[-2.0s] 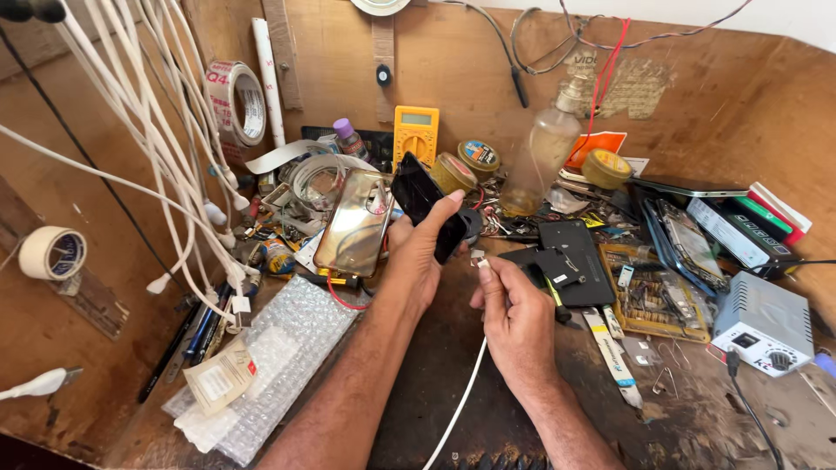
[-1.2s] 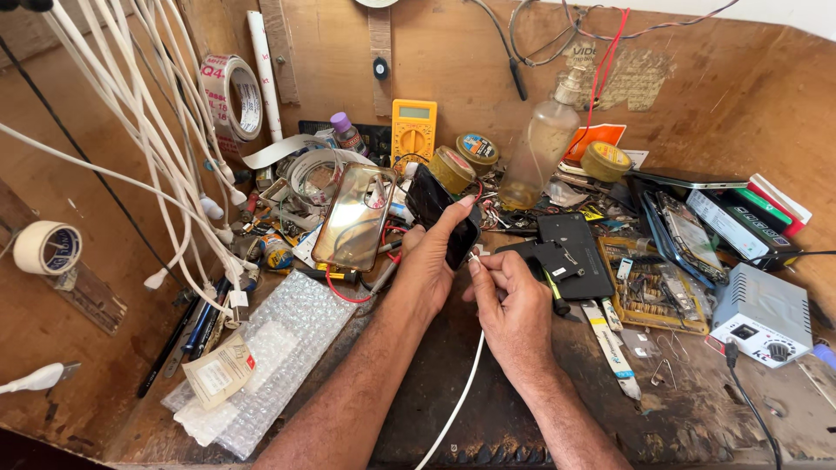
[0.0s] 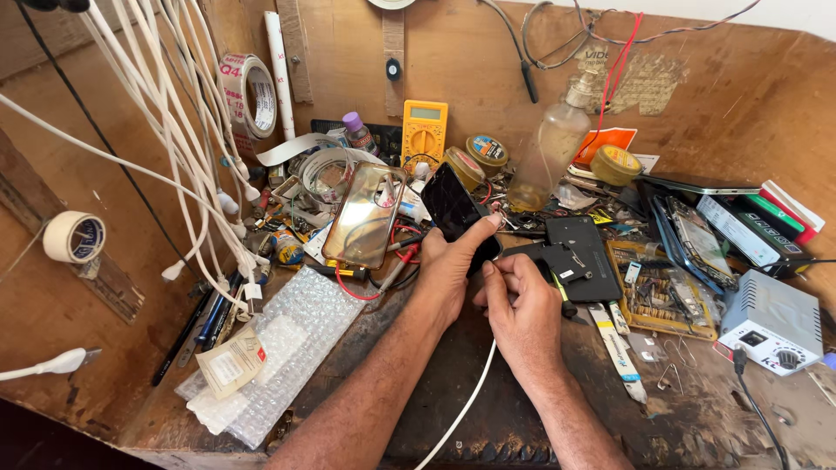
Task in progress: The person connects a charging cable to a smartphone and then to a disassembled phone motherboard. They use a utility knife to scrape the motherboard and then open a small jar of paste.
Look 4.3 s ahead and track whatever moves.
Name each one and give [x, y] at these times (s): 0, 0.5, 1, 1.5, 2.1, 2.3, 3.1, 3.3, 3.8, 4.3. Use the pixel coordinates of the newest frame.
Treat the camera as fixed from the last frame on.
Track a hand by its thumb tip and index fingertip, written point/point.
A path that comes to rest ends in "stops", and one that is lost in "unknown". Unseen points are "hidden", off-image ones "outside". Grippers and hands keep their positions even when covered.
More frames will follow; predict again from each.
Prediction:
black smartphone with back cover removed: [458, 213] [469, 218] [470, 235] [466, 232] [466, 231] [466, 232] [466, 233] [465, 234] [469, 230] [459, 236]
white charging cable: [482, 376] [486, 383] [492, 383] [490, 383] [491, 383] [491, 383] [492, 383] [492, 383] [490, 384] [477, 399]
left hand: [492, 220]/[480, 220] [503, 227]/[487, 223] [448, 211]/[445, 202] [445, 211]/[442, 200] [445, 212]/[442, 198] [446, 212]/[442, 198] [445, 211]/[443, 199] [446, 212]/[443, 199] [441, 200]/[459, 194] [419, 196]/[474, 199]
right hand: [486, 268]/[489, 275] [491, 264]/[499, 274] [500, 264]/[500, 273] [498, 267]/[498, 277] [497, 267]/[498, 279] [498, 268]/[498, 279] [497, 269]/[499, 279] [497, 268]/[498, 279] [497, 267]/[500, 268] [464, 292]/[472, 271]

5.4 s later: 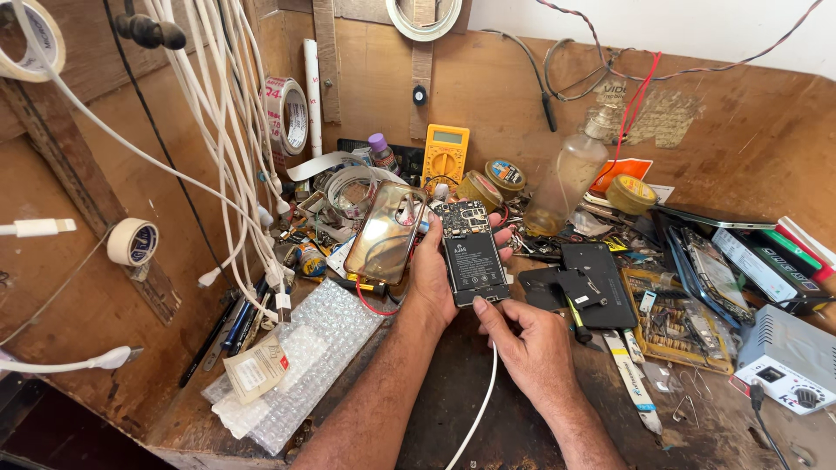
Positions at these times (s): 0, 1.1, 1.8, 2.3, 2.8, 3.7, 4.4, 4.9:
black smartphone with back cover removed: [472, 253] [500, 253] [503, 255] [505, 255] [506, 255] [506, 254] [509, 265] [510, 268]
white charging cable: [489, 392] [503, 390] [503, 390] [505, 389] [506, 388] [500, 387] [481, 384] [479, 386]
left hand: [431, 216]/[485, 208] [463, 222]/[477, 215] [470, 228]/[472, 208] [472, 228]/[474, 208] [475, 227]/[479, 211] [511, 232]/[513, 216] [487, 228]/[519, 229] [493, 236]/[514, 227]
right hand: [480, 305]/[489, 330] [535, 285]/[522, 279] [536, 284]/[523, 284] [537, 285]/[522, 286] [540, 287]/[523, 286] [521, 288]/[524, 278] [529, 283]/[531, 280] [531, 285]/[532, 285]

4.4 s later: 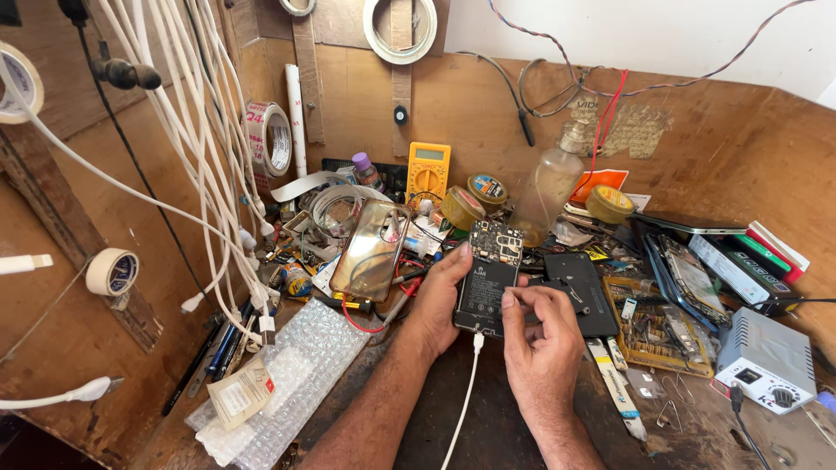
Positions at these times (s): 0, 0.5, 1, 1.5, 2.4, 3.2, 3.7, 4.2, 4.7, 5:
black smartphone with back cover removed: [489, 279] [490, 283] [490, 283] [491, 285] [492, 287] [494, 289] [493, 291] [487, 294] [487, 298] [492, 300]
left hand: [466, 244]/[497, 243] [473, 251]/[492, 242] [471, 253]/[489, 242] [472, 254]/[492, 247] [488, 266]/[497, 255] [492, 271]/[500, 257] [491, 272]/[500, 259] [488, 266]/[494, 261] [490, 268]/[495, 265] [494, 289]/[498, 263]
right hand: [508, 297]/[510, 294] [510, 298]/[511, 299] [511, 299]/[512, 300] [511, 300]/[519, 301] [513, 301]/[521, 300] [516, 301]/[523, 302] [515, 301]/[522, 302] [508, 303]/[516, 305] [509, 303]/[516, 305] [517, 302]/[529, 292]

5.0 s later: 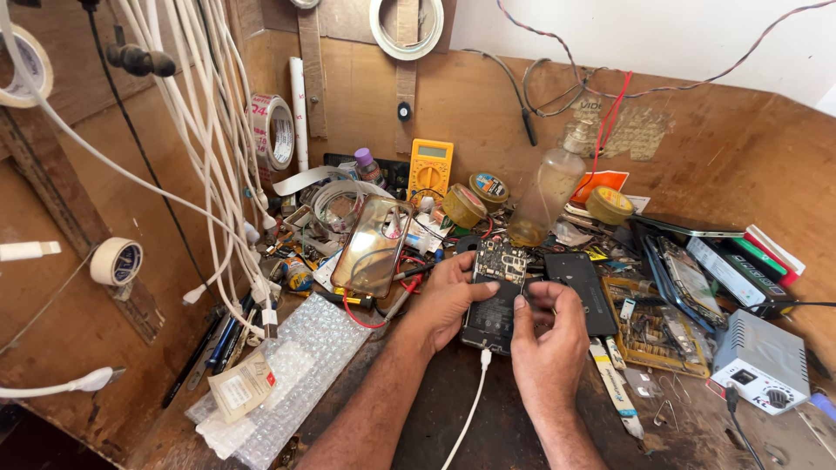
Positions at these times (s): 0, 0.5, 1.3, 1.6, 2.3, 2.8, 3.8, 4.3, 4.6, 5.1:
black smartphone with back cover removed: [495, 298] [492, 297] [488, 303] [487, 301] [486, 282] [497, 276] [528, 278] [531, 280] stops
white charging cable: [473, 407] [475, 410] [474, 418] [473, 421] [477, 416] [481, 420] [508, 415] [520, 414] stops
left hand: [497, 287]/[502, 261] [495, 291]/[499, 265] [490, 293]/[495, 271] [491, 294]/[494, 271] [482, 271]/[483, 248] [466, 236]/[497, 224] [452, 231]/[484, 234] [456, 232]/[483, 232] [463, 235]/[483, 233] [468, 243]/[484, 236]
right hand: [520, 300]/[533, 291] [504, 307]/[508, 285] [506, 314]/[512, 284] [502, 321]/[501, 284] [471, 315]/[511, 278] [486, 312]/[506, 274] [562, 286]/[520, 274] [564, 288]/[520, 278] stops

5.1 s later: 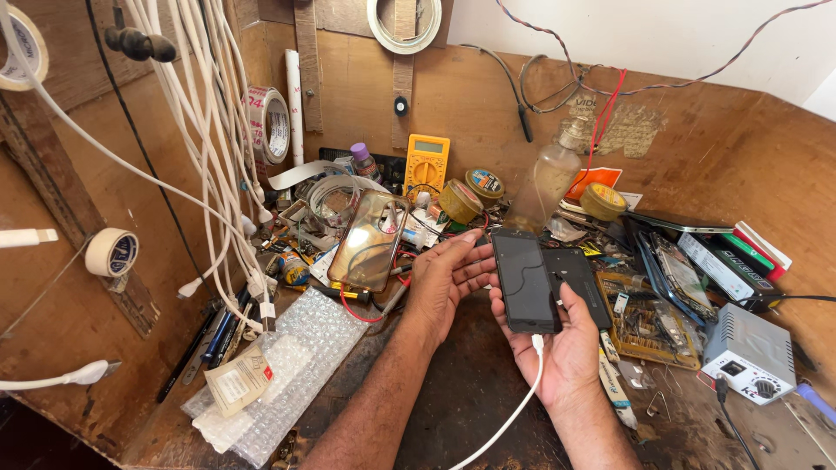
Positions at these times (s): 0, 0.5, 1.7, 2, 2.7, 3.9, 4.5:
black smartphone with back cover removed: [525, 281] [514, 285] [453, 244] [457, 241] [411, 244] [349, 290] [445, 281]
white charging cable: [519, 409] [517, 406] [476, 402] [473, 403] [472, 378] [374, 319] [374, 319]
left hand: [464, 238]/[479, 232] [485, 251]/[494, 271] [479, 231]/[455, 227] [474, 220]/[453, 221] [404, 200]/[419, 212] [311, 260]/[366, 260] [408, 243]/[466, 260]
right hand: [564, 282]/[514, 275] [556, 279]/[501, 281] [471, 300]/[473, 321] [476, 303]/[478, 320] [474, 293]/[467, 301] [421, 235]/[406, 236] [496, 279]/[486, 275]

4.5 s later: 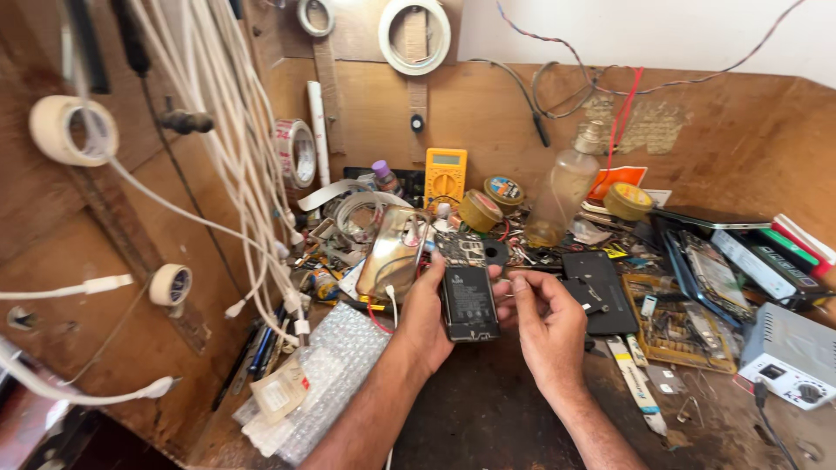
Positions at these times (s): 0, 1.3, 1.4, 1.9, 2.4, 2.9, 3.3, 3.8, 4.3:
black smartphone with back cover removed: [466, 287] [489, 303] [487, 301] [488, 304] stops
left hand: [429, 252]/[486, 265] [466, 266]/[497, 271] [466, 266]/[496, 270] [468, 266]/[496, 275] [466, 265]/[497, 274] [470, 265]/[499, 276] [469, 265]/[498, 278] [465, 263]/[499, 279] [467, 264]/[503, 283]
right hand: [516, 282]/[506, 279] [509, 275]/[507, 276] [504, 278]/[503, 275] [504, 274]/[501, 280] [498, 275]/[496, 277] [502, 275]/[499, 280] [502, 273]/[499, 277] [499, 261]/[487, 265] [498, 259]/[484, 265]

